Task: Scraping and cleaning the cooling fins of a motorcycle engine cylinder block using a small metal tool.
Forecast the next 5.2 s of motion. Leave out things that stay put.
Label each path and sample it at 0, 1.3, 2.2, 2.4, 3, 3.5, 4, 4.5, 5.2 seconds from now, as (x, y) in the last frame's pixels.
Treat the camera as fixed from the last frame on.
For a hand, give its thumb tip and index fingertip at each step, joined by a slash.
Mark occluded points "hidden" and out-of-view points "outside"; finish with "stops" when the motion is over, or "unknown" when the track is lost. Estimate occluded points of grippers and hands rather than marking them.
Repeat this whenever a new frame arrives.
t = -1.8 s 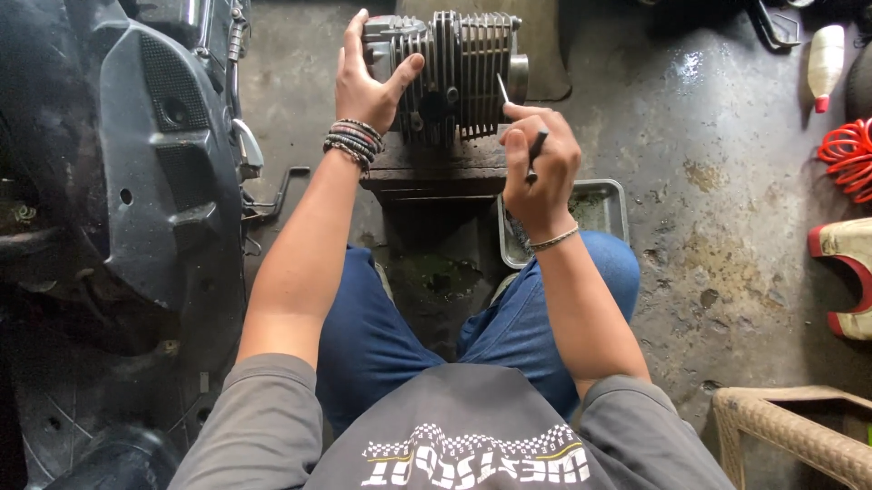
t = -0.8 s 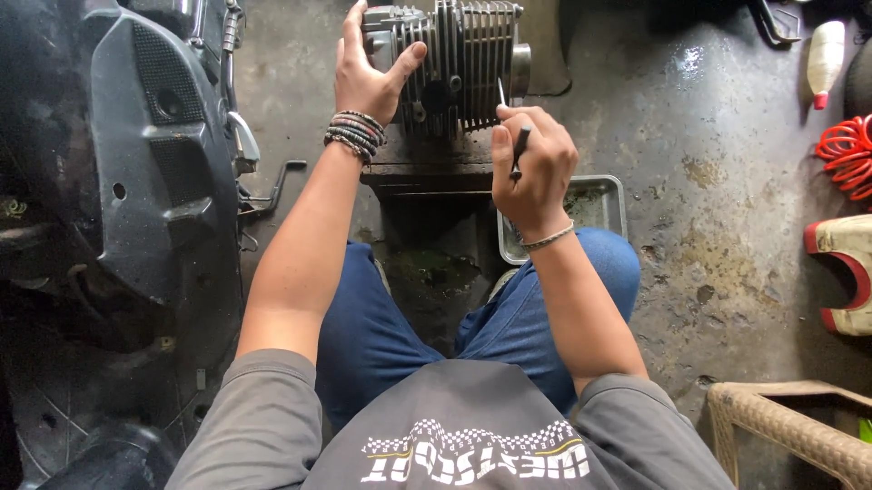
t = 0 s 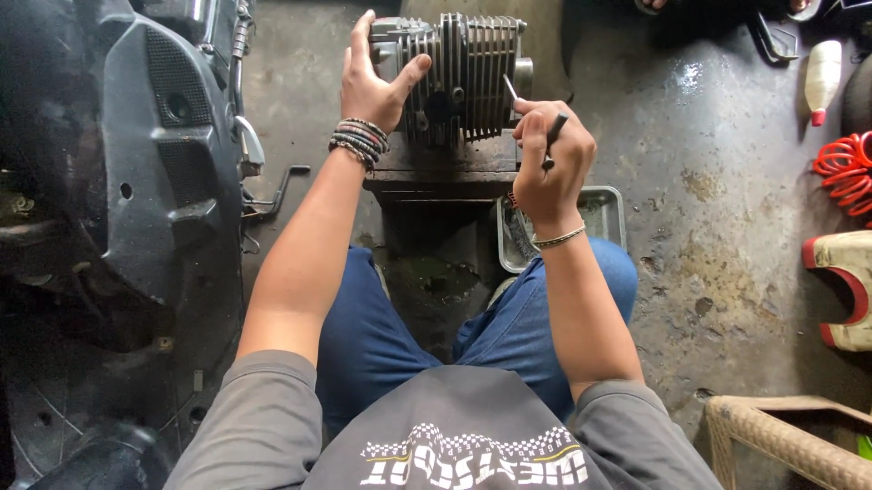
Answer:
thin metal scraper with black handle: (533, 116) (523, 128) (548, 119) (537, 124) (526, 112) (519, 121) (520, 127) (509, 120) (505, 116)
right hand: (533, 114)/(511, 128) (515, 130)/(508, 153) (553, 125)/(530, 146) (536, 129)/(515, 147) (522, 122)/(509, 146) (508, 128)/(499, 133) (520, 129)/(506, 151) (492, 131)/(496, 149) (491, 126)/(486, 135)

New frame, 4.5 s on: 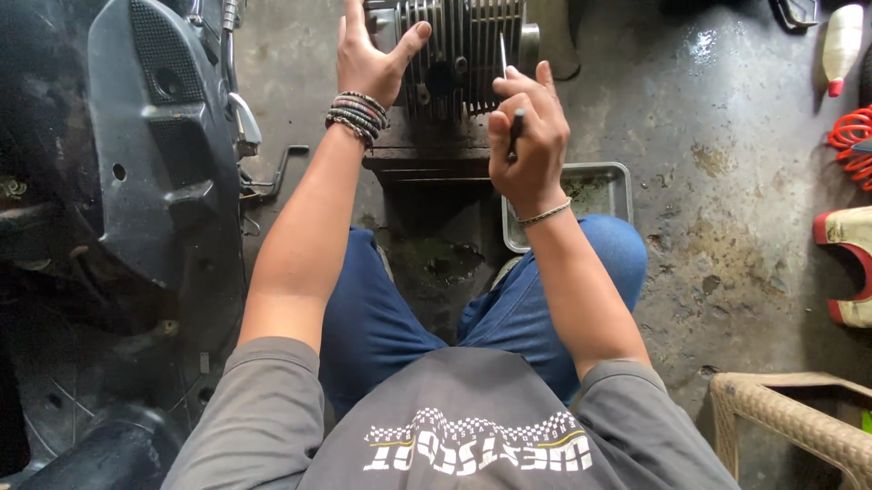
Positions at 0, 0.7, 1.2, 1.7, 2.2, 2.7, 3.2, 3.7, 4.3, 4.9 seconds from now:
right hand: (493, 108)/(498, 127) (493, 102)/(487, 112) (517, 102)/(499, 109) (520, 108)/(502, 118) (491, 113)/(500, 133) (504, 111)/(502, 125) (518, 126)/(510, 145) (496, 103)/(493, 116) (484, 117)/(491, 131) (492, 117)/(497, 137)

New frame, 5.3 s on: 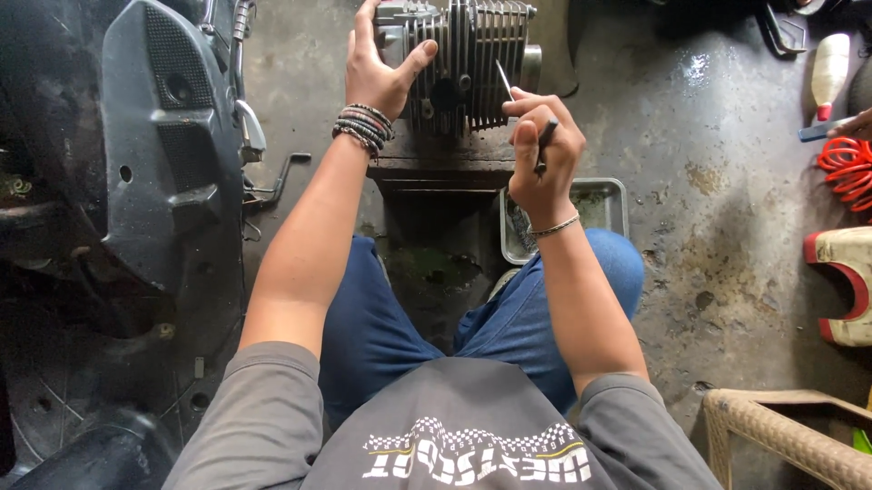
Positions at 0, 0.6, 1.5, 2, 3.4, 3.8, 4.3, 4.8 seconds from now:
thin metal scraper with black handle: (525, 113) (510, 112) (506, 119) (517, 122) (578, 115) (560, 116) (538, 105) (519, 123)
right hand: (521, 121)/(511, 142) (487, 125)/(492, 144) (486, 126)/(490, 133) (506, 122)/(501, 136) (608, 109)/(567, 133) (579, 125)/(546, 147) (533, 105)/(518, 121) (498, 127)/(505, 147)

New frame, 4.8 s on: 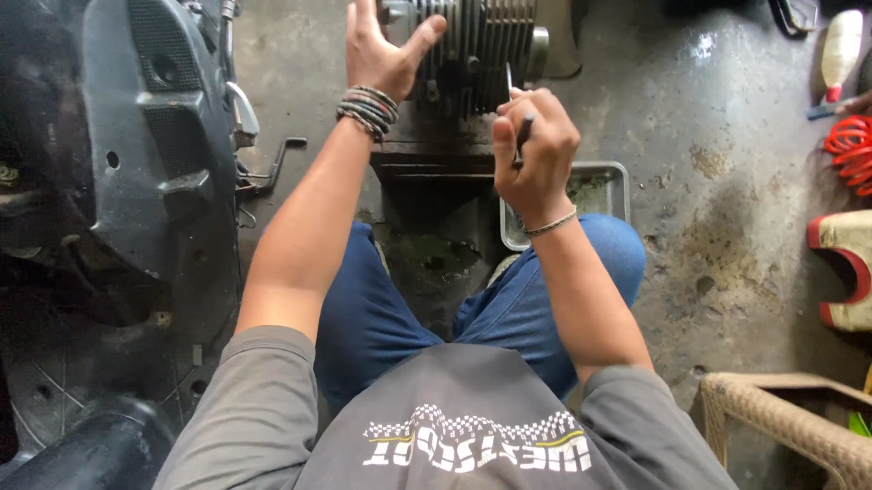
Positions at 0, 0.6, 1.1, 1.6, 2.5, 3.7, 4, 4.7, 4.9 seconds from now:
thin metal scraper with black handle: (518, 110) (521, 115) (520, 103) (520, 111) (498, 102) (489, 111) (498, 103) (514, 102) (506, 104)
right hand: (496, 115)/(504, 136) (512, 137)/(511, 153) (513, 109)/(503, 123) (517, 120)/(511, 140) (468, 119)/(486, 136) (465, 124)/(477, 140) (482, 123)/(485, 135) (514, 128)/(505, 139) (500, 127)/(497, 137)

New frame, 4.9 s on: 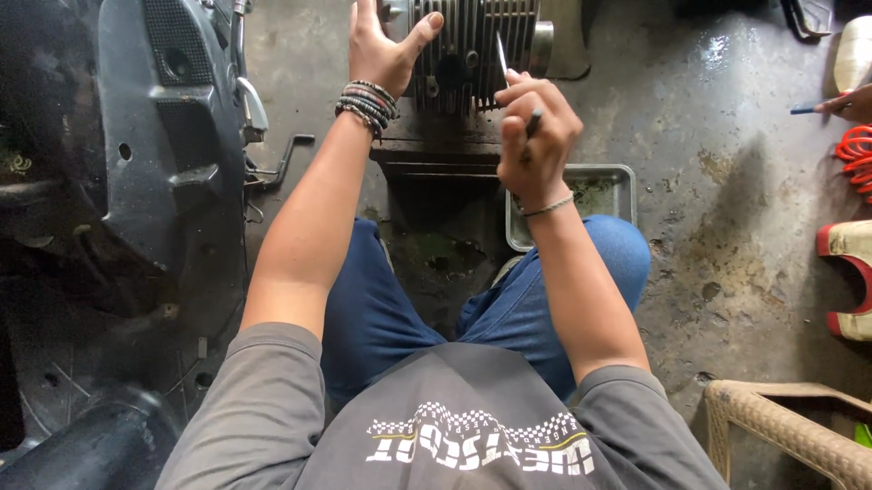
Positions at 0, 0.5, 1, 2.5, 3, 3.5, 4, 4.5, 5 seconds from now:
thin metal scraper with black handle: (515, 94) (512, 97) (493, 93) (499, 97) (501, 103) (517, 65) (504, 100) (502, 88) (499, 95)
right hand: (509, 116)/(505, 128) (503, 114)/(504, 132) (461, 112)/(481, 132) (482, 105)/(488, 126) (484, 102)/(486, 120) (503, 59)/(503, 79) (487, 109)/(493, 131) (485, 96)/(493, 119) (482, 113)/(488, 127)

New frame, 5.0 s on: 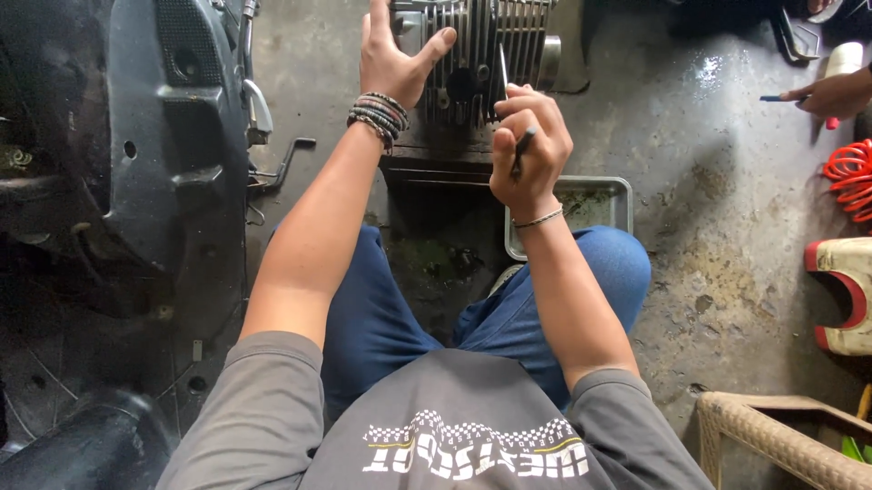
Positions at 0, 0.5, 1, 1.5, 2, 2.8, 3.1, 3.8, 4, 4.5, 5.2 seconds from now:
thin metal scraper with black handle: (512, 109) (510, 120) (504, 120) (492, 124) (498, 119) (510, 89) (548, 36) (550, 127) (541, 114) (537, 104) (525, 121)
left hand: (453, 35)/outside (452, 36)/outside (453, 39)/outside (451, 32)/outside (449, 31)/outside (447, 33)/outside (450, 33)/outside (456, 16)/outside (457, 7)/(408, 1) (453, 6)/(414, 13) (443, 15)/(407, 15)
right hand: (496, 126)/(499, 140) (493, 126)/(498, 144) (479, 134)/(489, 148) (464, 135)/(481, 152) (474, 125)/(486, 146) (484, 67)/(497, 111) (517, 7)/(511, 46) (559, 134)/(537, 155) (538, 123)/(521, 132) (522, 104)/(514, 119) (509, 126)/(506, 138)

